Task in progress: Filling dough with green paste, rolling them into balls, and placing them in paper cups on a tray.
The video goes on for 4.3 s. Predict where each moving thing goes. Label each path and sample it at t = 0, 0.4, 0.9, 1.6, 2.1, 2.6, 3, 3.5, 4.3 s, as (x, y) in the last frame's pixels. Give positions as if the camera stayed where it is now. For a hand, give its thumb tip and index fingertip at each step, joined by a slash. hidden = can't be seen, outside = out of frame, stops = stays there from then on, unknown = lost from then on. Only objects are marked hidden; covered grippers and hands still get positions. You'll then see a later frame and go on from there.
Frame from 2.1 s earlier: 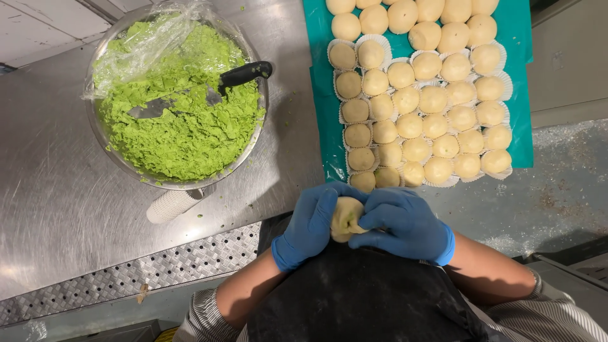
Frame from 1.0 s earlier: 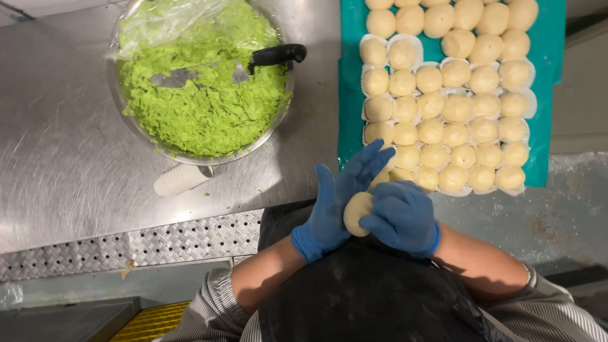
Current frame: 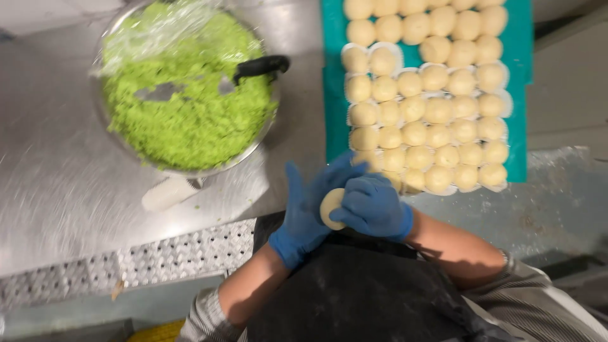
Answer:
filled dough ball: (333, 208) (333, 218) (336, 227) (334, 189) (331, 156) stops
short stack of white paper cups: hidden hidden hidden hidden hidden (209, 198) (256, 195) (253, 194) (304, 185)
left hand: (294, 165)/(363, 163) (303, 164)/(377, 173) (308, 162)/(385, 177) (292, 181)/(317, 165) (159, 232)/(171, 213) (196, 217)/(170, 188) (200, 219)/(171, 191) (237, 221)/(240, 194) (289, 178)/(308, 176)
right hand: (329, 226)/(345, 213) (331, 235)/(340, 226) (336, 258)/(346, 229) (329, 182)/(337, 179) (281, 175)/(285, 172) (201, 210)/(209, 201) (247, 209)/(255, 202) (254, 213)/(250, 208) (313, 199)/(305, 175)

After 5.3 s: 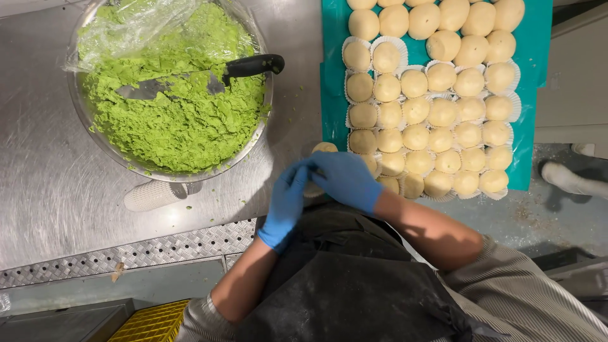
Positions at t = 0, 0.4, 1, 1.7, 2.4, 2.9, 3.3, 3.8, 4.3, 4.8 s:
filled dough ball: (325, 149) (325, 149) (326, 132) (354, 158) (429, 66) (416, 50) stops
plain dough piece: (443, 46) (443, 46) (443, 46) (443, 46) (443, 46) (443, 46) (440, 45) (449, 57) (353, 163) (357, 174)
short stack of white paper cups: (312, 187) (281, 169) (280, 172) stops
single white paper cup: hidden hidden (280, 175) (339, 154) (425, 69) (417, 51) stops
left hand: (305, 171)/(313, 163) (284, 169)/(271, 154) (268, 169)/(272, 154) (323, 150)/(345, 145) (344, 162)/(357, 147) (323, 173)/(339, 164) (325, 175)/(341, 166) (322, 172)/(338, 162) (336, 172)/(335, 138) (340, 186)/(340, 160)
right hand: (311, 175)/(309, 164) (293, 159)/(290, 154) (333, 140)/(330, 125) (353, 157)/(352, 137) (418, 70)/(428, 50) (442, 40)/(445, 22) (431, 54)/(451, 37) (438, 65)/(452, 47) (356, 168)/(360, 154) (362, 172)/(365, 156)

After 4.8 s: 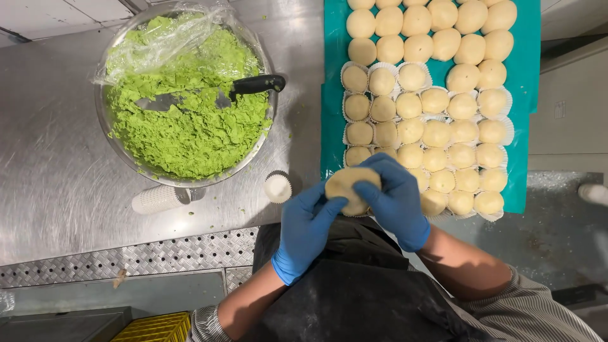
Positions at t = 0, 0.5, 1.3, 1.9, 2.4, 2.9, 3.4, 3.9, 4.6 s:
plain dough piece: (351, 188) (350, 191) (356, 191) (361, 201) (358, 198) (354, 193) (361, 192) (355, 193) (278, 206)
left hand: (336, 199)/(336, 175) (336, 199)/(335, 184) (335, 200)/(335, 181) (340, 203)/(340, 191) (340, 208)/(344, 190) (341, 206)/(343, 194) (338, 204)/(335, 186) (342, 208)/(333, 195) (265, 213)/(278, 181)
right hand: (356, 187)/(360, 171) (356, 185)/(361, 175) (358, 191)/(360, 183) (354, 205)/(356, 184) (356, 204)/(355, 186) (357, 199)/(358, 184) (360, 196)/(355, 186) (364, 191)/(360, 185) (293, 198)/(293, 190)

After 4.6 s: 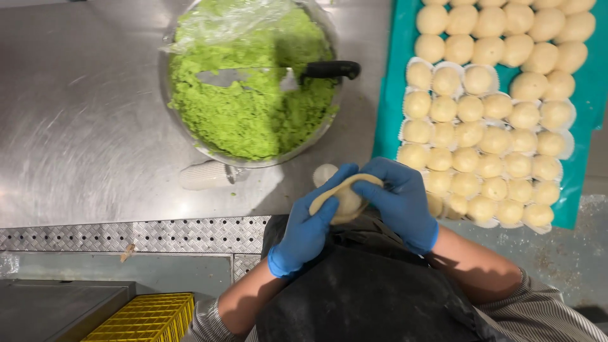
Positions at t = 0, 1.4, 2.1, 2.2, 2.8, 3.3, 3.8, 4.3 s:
plain dough piece: (344, 195) (211, 181) (200, 174) stops
black-handled knife: (281, 74) (286, 96) (300, 75) (302, 72) (273, 85) stops
left hand: (335, 199)/(346, 170) (165, 170)/(216, 163) (152, 170)/(203, 161) stops
right hand: (356, 189)/(355, 182) (303, 78)/(330, 63) unknown

